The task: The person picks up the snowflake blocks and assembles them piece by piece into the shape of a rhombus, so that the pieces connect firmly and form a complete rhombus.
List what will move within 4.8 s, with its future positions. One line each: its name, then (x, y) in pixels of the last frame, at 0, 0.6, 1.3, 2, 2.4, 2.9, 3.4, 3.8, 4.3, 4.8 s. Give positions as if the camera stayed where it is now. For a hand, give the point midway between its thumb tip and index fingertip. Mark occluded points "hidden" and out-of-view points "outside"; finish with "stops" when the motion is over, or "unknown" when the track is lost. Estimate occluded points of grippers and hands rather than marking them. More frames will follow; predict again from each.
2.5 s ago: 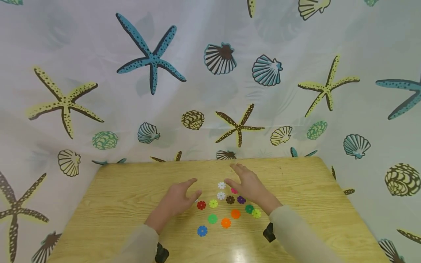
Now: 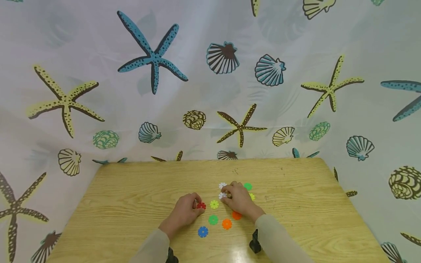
red snowflake block: (201, 206) (202, 206) (201, 188) (207, 184) (208, 185) (209, 185) (209, 187) (205, 181) (202, 180) (201, 180)
white snowflake block: (222, 196) (223, 194) (225, 186) (217, 184) (216, 183) (215, 184) (214, 184) (211, 181) (209, 179) (208, 179)
left hand: (193, 198) (194, 198) (193, 181) (196, 177) (197, 177) (198, 178) (199, 177) (197, 176) (195, 175) (194, 175)
right hand: (210, 189) (210, 188) (214, 180) (207, 178) (204, 178) (203, 178) (202, 179) (207, 181) (217, 191) (217, 195)

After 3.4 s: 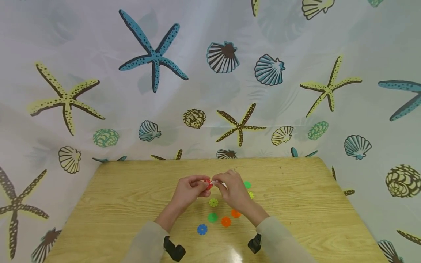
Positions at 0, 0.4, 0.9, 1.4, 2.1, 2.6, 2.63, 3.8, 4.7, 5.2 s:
red snowflake block: (209, 185) (204, 179) (202, 178) (200, 178) (201, 179) (201, 179) (201, 179) (203, 177) (205, 179) (200, 183)
brown snowflake block: (230, 201) (230, 201) (230, 201) (230, 199) (230, 197) (226, 187) (226, 186) (219, 178) (218, 180) (216, 182)
right hand: (201, 177) (207, 179) (217, 190) (216, 193) (216, 189) (214, 179) (214, 179) (208, 170) (207, 172) (206, 174)

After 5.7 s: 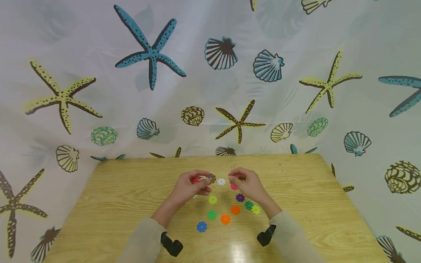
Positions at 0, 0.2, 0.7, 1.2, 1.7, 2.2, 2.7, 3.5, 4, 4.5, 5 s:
purple snowflake block: (240, 197) (240, 197) (240, 197) (239, 197) (239, 196) (237, 193) (230, 182) (222, 176) (220, 177) stops
right hand: (216, 173) (220, 177) (225, 186) (226, 190) (226, 190) (224, 186) (217, 177) (211, 171) stops

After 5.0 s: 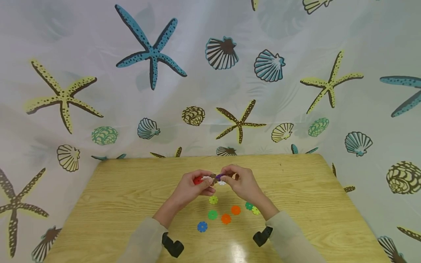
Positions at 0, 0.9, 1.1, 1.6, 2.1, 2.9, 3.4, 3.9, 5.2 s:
white snowflake block: (206, 178) (205, 179) (203, 179) (200, 177) (198, 176) (194, 177) (198, 177) stops
brown snowflake block: (213, 178) (212, 178) (210, 177) (206, 175) (205, 174) (202, 174) (204, 174) (206, 175) (208, 175)
purple snowflake block: (219, 178) (218, 177) (217, 174) (214, 171) (212, 171) (209, 170) (211, 171) (214, 172) (215, 173)
orange snowflake block: (236, 210) (236, 210) (236, 210) (236, 210) (235, 209) (234, 203) (232, 187) (227, 176) (224, 172)
right hand: (209, 172) (208, 169) (211, 169) (218, 187) (221, 200) (221, 193) (219, 181) (216, 171) (213, 168)

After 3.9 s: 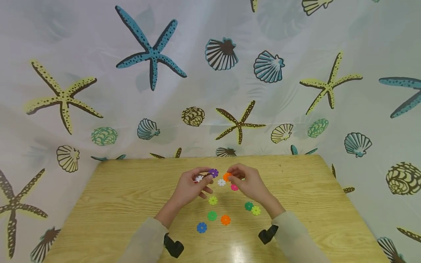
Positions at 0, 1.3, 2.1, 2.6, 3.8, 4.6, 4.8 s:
orange snowflake block: (227, 177) (224, 172) (222, 174) (221, 175) (215, 175) stops
right hand: (215, 171) (213, 169) (211, 171) (210, 171) (233, 182) stops

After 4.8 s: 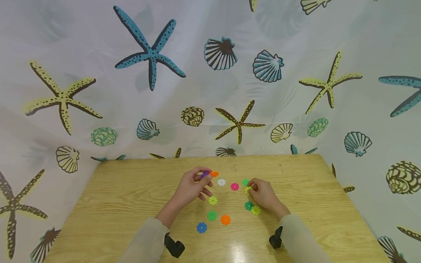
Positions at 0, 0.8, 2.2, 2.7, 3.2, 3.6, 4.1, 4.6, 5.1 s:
yellow snowflake block: (248, 190) (240, 180) (224, 173) (224, 173) (223, 174) (221, 175) (220, 176) (218, 174) (217, 173)
right hand: (233, 183) (226, 172) (213, 166) (212, 166) (211, 166) (210, 167) (210, 169) (219, 170) (221, 178)

